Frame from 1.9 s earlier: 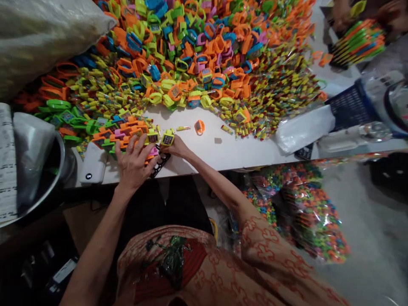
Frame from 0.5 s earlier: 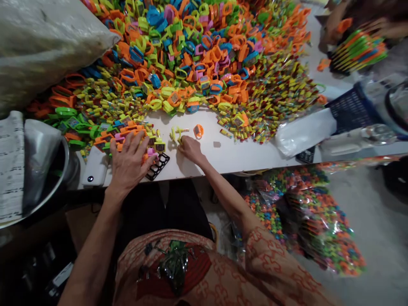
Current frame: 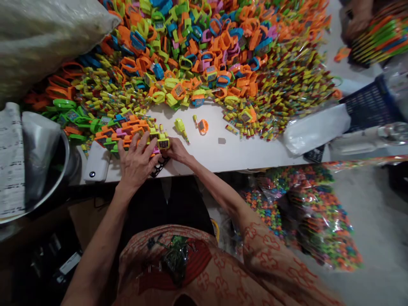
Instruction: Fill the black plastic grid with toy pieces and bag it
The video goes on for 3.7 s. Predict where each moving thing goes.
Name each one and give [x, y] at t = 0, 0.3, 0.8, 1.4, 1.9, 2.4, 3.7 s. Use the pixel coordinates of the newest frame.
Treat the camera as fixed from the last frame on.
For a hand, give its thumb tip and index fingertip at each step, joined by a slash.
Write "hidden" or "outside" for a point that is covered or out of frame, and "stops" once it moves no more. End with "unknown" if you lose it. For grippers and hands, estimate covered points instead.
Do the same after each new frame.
yellow toy watch: [180, 127] [180, 127] [180, 127] [178, 132] [178, 149] [165, 165] [154, 152]
left hand: [160, 153]/[158, 138] [158, 152]/[156, 137] [159, 153]/[156, 134] [160, 153]/[160, 140] [164, 145]/[162, 132] [148, 157]/[148, 142] [155, 161]/[155, 147]
right hand: [162, 150]/[160, 149] [164, 153]/[163, 155] [164, 153]/[160, 152] [185, 140]/[184, 141] [172, 157]/[172, 157] [158, 170]/[158, 163] [208, 102]/[204, 101]

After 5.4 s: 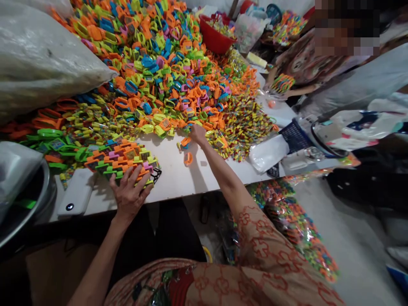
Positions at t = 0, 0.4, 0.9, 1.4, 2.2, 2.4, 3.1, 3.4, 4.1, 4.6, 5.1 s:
green toy watch: hidden [182, 151] [163, 175] [154, 177] [154, 177] [154, 177] [154, 177] [154, 177] hidden hidden hidden
blue toy watch: hidden hidden hidden [192, 128] [192, 141] [179, 161] [164, 166] [159, 173] [156, 175] stops
left hand: [150, 183]/[152, 173] [152, 183]/[151, 175] [153, 184]/[150, 176] [152, 182]/[153, 171] [153, 181]/[152, 171] [155, 181]/[151, 172] [150, 181]/[152, 170] [152, 181]/[152, 168] [157, 179]/[158, 167] stops

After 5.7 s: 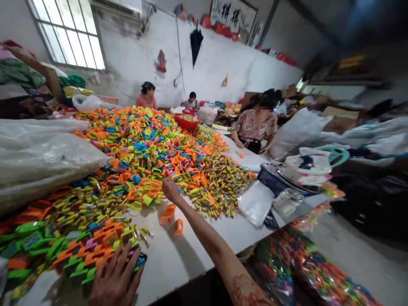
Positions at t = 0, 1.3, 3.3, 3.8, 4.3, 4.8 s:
black plastic grid holding toy watches: [102, 253] [112, 253] [165, 253] stops
clear plastic bag: [256, 201] [256, 201] [264, 197] [258, 194] [247, 189] [211, 263]
left hand: [132, 271]/[140, 251] [144, 271]/[144, 251] unknown

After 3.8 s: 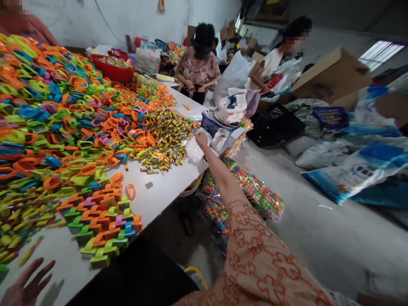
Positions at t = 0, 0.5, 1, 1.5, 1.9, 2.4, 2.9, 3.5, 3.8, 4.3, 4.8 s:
clear plastic bag: [189, 141] [170, 137] [133, 220] [105, 238] [84, 241] [87, 194] [87, 178] [69, 207] [71, 229] [61, 179] [76, 178]

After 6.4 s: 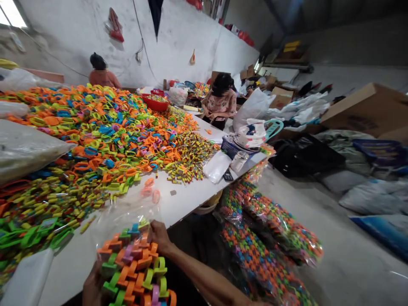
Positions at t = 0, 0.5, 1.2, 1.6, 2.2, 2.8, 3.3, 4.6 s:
black plastic grid holding toy watches: [136, 272] [143, 283] [149, 300] [150, 305] [152, 300] [152, 297] [145, 288] [127, 213]
orange toy watch: [171, 298] outside outside outside outside outside outside hidden
clear plastic bag: [126, 228] [134, 236] [141, 242] [148, 251] [149, 248] [146, 254] [135, 252] [128, 200]
right hand: [142, 230]/[144, 234] [151, 241]/[151, 246] [169, 255]/[166, 257] [181, 280]/[178, 286] [186, 281]/[185, 288] [181, 277]/[179, 285] [167, 251]/[168, 258] [147, 204]/[147, 206]

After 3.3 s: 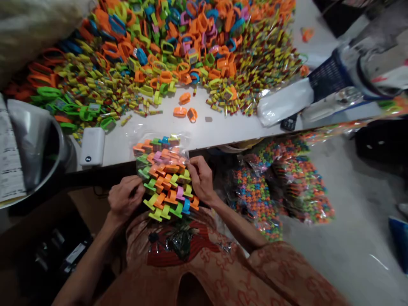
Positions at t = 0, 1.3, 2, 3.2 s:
black plastic grid holding toy watches: [166, 178] [153, 118] [153, 126] [135, 134]
blue toy watch: [186, 207] hidden [165, 139] [154, 150]
orange toy watch: [194, 204] hidden [172, 137] [161, 148]
clear plastic bag: [159, 153] [155, 105] [152, 108] [126, 117]
left hand: [139, 181]/[144, 181] [176, 130]/[175, 118] [127, 117]/[132, 119] unknown
right hand: [189, 163]/[189, 168] [175, 116]/[175, 119] [172, 118]/[172, 120] [154, 128]/[152, 126]

